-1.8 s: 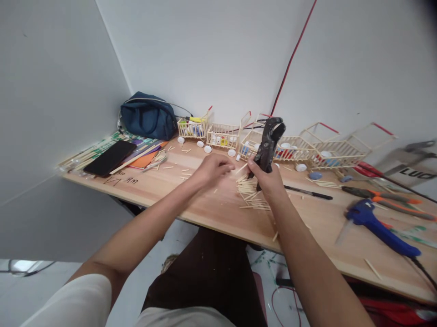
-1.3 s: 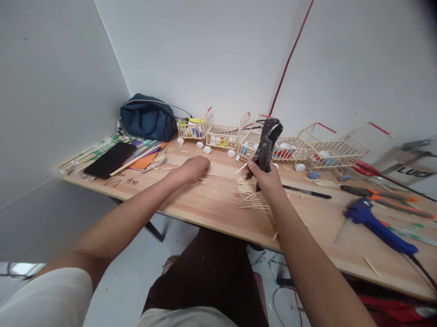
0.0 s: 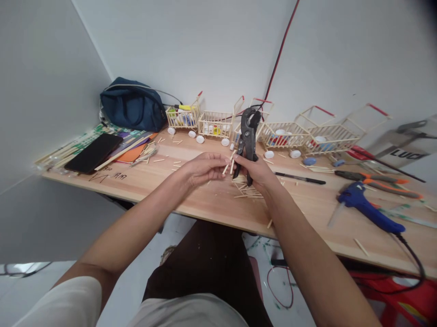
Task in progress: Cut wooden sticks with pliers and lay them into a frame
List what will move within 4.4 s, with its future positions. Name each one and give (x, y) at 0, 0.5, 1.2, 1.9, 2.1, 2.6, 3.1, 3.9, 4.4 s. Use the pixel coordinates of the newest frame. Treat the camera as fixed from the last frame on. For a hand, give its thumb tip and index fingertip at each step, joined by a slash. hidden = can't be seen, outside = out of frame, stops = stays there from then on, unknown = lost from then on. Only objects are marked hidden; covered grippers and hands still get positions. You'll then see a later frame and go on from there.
black cutting pliers: (247, 142) (251, 139) (240, 147) (251, 141) (251, 140) (246, 142) stops
thin wooden stick: (227, 164) (232, 161) (227, 167) (234, 157) (234, 156) (231, 157) (231, 156) (232, 158) (230, 160)
left hand: (234, 162)/(232, 166) (225, 166)/(223, 166) (223, 159)/(231, 160) (232, 175)/(229, 169) (232, 173)/(229, 169) (229, 174)/(234, 169) (228, 172)/(232, 170) (227, 175)/(231, 174) (227, 176)/(226, 174)

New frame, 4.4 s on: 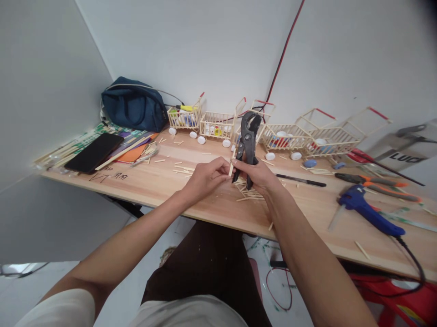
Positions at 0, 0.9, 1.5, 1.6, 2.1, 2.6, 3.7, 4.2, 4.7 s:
black cutting pliers: (247, 144) (239, 141) (240, 176) (238, 179) (231, 183) (229, 184) (210, 183) (197, 180) (195, 177)
short wooden stick: (231, 167) (226, 166) (206, 166) (206, 168) (207, 177) (207, 181) (192, 181) (180, 178) (176, 176)
thin wooden stick: (232, 162) (226, 161) (206, 161) (206, 163) (206, 174) (207, 178) (193, 178) (181, 175) (177, 173)
left hand: (229, 177)/(227, 175) (233, 169)/(223, 170) (208, 176)/(211, 175) (208, 180)/(214, 177) (208, 188)/(217, 183) (207, 193)/(217, 187) (191, 192)/(198, 189) (177, 188)/(185, 185) (173, 186)/(182, 183)
right hand: (232, 161)/(235, 164) (226, 161)/(233, 164) (241, 185)/(241, 199) (241, 188)/(240, 207) (235, 191)/(234, 206) (229, 196)/(240, 209) (211, 194)/(231, 208) (196, 187)/(215, 201) (195, 189)/(210, 195)

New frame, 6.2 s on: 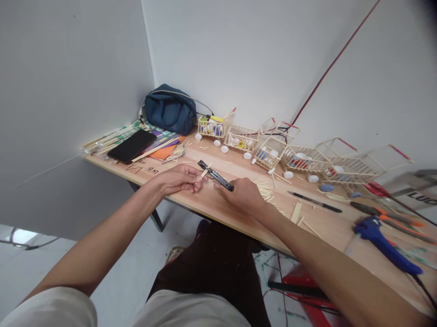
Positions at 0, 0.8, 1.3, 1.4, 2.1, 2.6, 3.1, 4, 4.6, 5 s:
black cutting pliers: (218, 177) (239, 161) (265, 158) (268, 158) (302, 157) (295, 158) (297, 158) (284, 161) stops
short wooden stick: (204, 174) (217, 173) (245, 177) (249, 174) (282, 174) (273, 168) (272, 171) (264, 177) (266, 179) (266, 180)
thin wooden stick: (204, 172) (215, 172) (244, 177) (246, 178) hidden hidden hidden hidden hidden hidden
thin wooden stick: hidden hidden hidden hidden hidden hidden hidden (252, 171) (262, 172) (265, 176)
left hand: (203, 181)/(208, 181) (217, 180)/(219, 181) (251, 183)/(245, 186) (257, 179)/(250, 182) (263, 179)/(261, 183) (277, 169)/(271, 175) (212, 167)/(215, 168) (257, 176)/(251, 178) (269, 176)/(259, 178) (274, 179)/(259, 183)
right hand: (216, 185)/(230, 195) (228, 172)/(232, 187) (250, 172)/(248, 177) (254, 170)/(254, 173) (289, 162)/(281, 169) (277, 167)/(275, 169) (280, 165)/(278, 172) (268, 171)/(266, 175) (269, 172)/(267, 175) (267, 172)/(268, 178)

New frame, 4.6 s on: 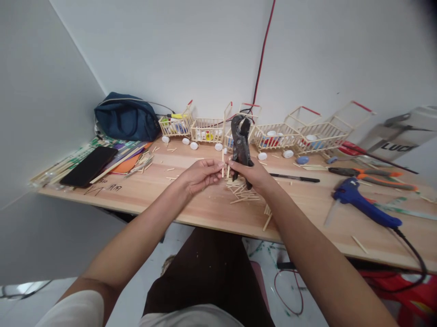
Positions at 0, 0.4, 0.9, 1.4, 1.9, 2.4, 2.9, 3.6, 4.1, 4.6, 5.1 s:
black cutting pliers: (241, 145) (241, 146) (249, 141) (245, 144) (247, 143) (248, 142) (246, 143) (238, 144) (233, 146) (219, 175) (208, 181)
short wooden stick: (228, 170) (228, 171) (233, 168) (231, 167) (231, 168) (230, 169) (230, 169) (225, 167) (222, 164) (187, 166) (184, 178)
thin wooden stick: (223, 163) (226, 166) (233, 164) (230, 163) (230, 163) (231, 165) (230, 164) (225, 162) (222, 160) (187, 161) (185, 174)
left hand: (229, 166)/(222, 170) (233, 168)/(224, 175) (238, 178)/(231, 173) (236, 175)/(226, 174) (235, 175)/(227, 174) (234, 178)/(226, 173) (222, 162)/(223, 169) (231, 168)/(222, 170) (228, 169)/(223, 177) (186, 175)/(191, 180) (184, 185)/(188, 189)
right hand: (227, 162)/(230, 165) (226, 163)/(233, 168) (232, 157)/(238, 162) (230, 159)/(233, 163) (230, 158)/(233, 164) (230, 158)/(235, 166) (228, 159)/(234, 169) (226, 162)/(234, 167) (222, 163)/(229, 166) (216, 182)/(224, 197) (207, 188)/(212, 199)

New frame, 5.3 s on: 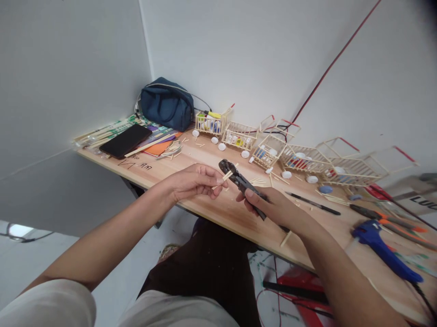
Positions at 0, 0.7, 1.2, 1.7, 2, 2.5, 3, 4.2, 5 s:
black cutting pliers: (242, 184) (219, 181) (209, 174) (209, 174) (208, 173) (210, 175) (212, 172) (226, 162) (325, 152)
short wooden stick: (227, 177) (204, 177) (195, 171) (195, 171) (194, 170) (195, 171) (196, 168) (194, 165) (254, 172)
thin wooden stick: (228, 174) (206, 175) (197, 168) (197, 168) (196, 168) (197, 169) (197, 166) (193, 163) (253, 170)
left hand: (226, 183)/(226, 187) (202, 183)/(205, 184) (194, 175)/(196, 177) (194, 176)/(196, 178) (192, 176)/(194, 178) (195, 177)/(196, 179) (197, 174)/(196, 177) (193, 171)/(194, 174) (257, 178)/(251, 179)
right hand: (245, 192)/(241, 205) (217, 187)/(232, 204) (206, 178)/(219, 197) (206, 178)/(218, 196) (205, 179)/(218, 194) (209, 184)/(222, 192) (210, 182)/(225, 192) (220, 171)/(225, 186) (305, 151)/(288, 157)

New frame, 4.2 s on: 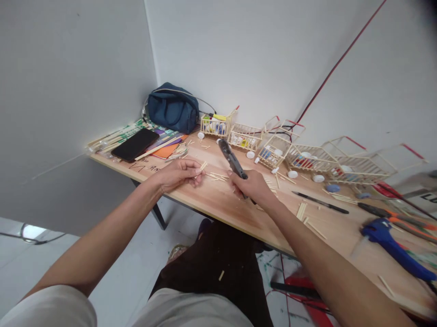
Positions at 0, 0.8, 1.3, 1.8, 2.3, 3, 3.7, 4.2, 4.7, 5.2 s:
black cutting pliers: (234, 163) (332, 152) (342, 155) (298, 150) (295, 151) (276, 153) (281, 152) (286, 153) (283, 155) (282, 154)
short wooden stick: (203, 167) (261, 172) (266, 168) (271, 164) (266, 166) (255, 171) (260, 172) stops
thin wooden stick: (202, 165) (260, 170) hidden hidden hidden hidden hidden hidden hidden hidden
thin wooden stick: hidden hidden hidden hidden hidden (248, 161) (259, 168) stops
left hand: (203, 173)/(203, 176) (265, 179)/(258, 180) (270, 180)/(265, 184) (276, 163)/(271, 170) (214, 172)/(215, 176) (248, 166)/(243, 165) (265, 168)/(257, 171) (269, 176)/(261, 172) (263, 179)/(260, 176) (262, 181)/(259, 177)
right hand: (228, 172)/(233, 187) (311, 151)/(295, 157) (324, 151)/(304, 156) (276, 159)/(273, 163) (273, 159)/(271, 165) (260, 165)/(260, 170) (262, 164)/(262, 169) stops

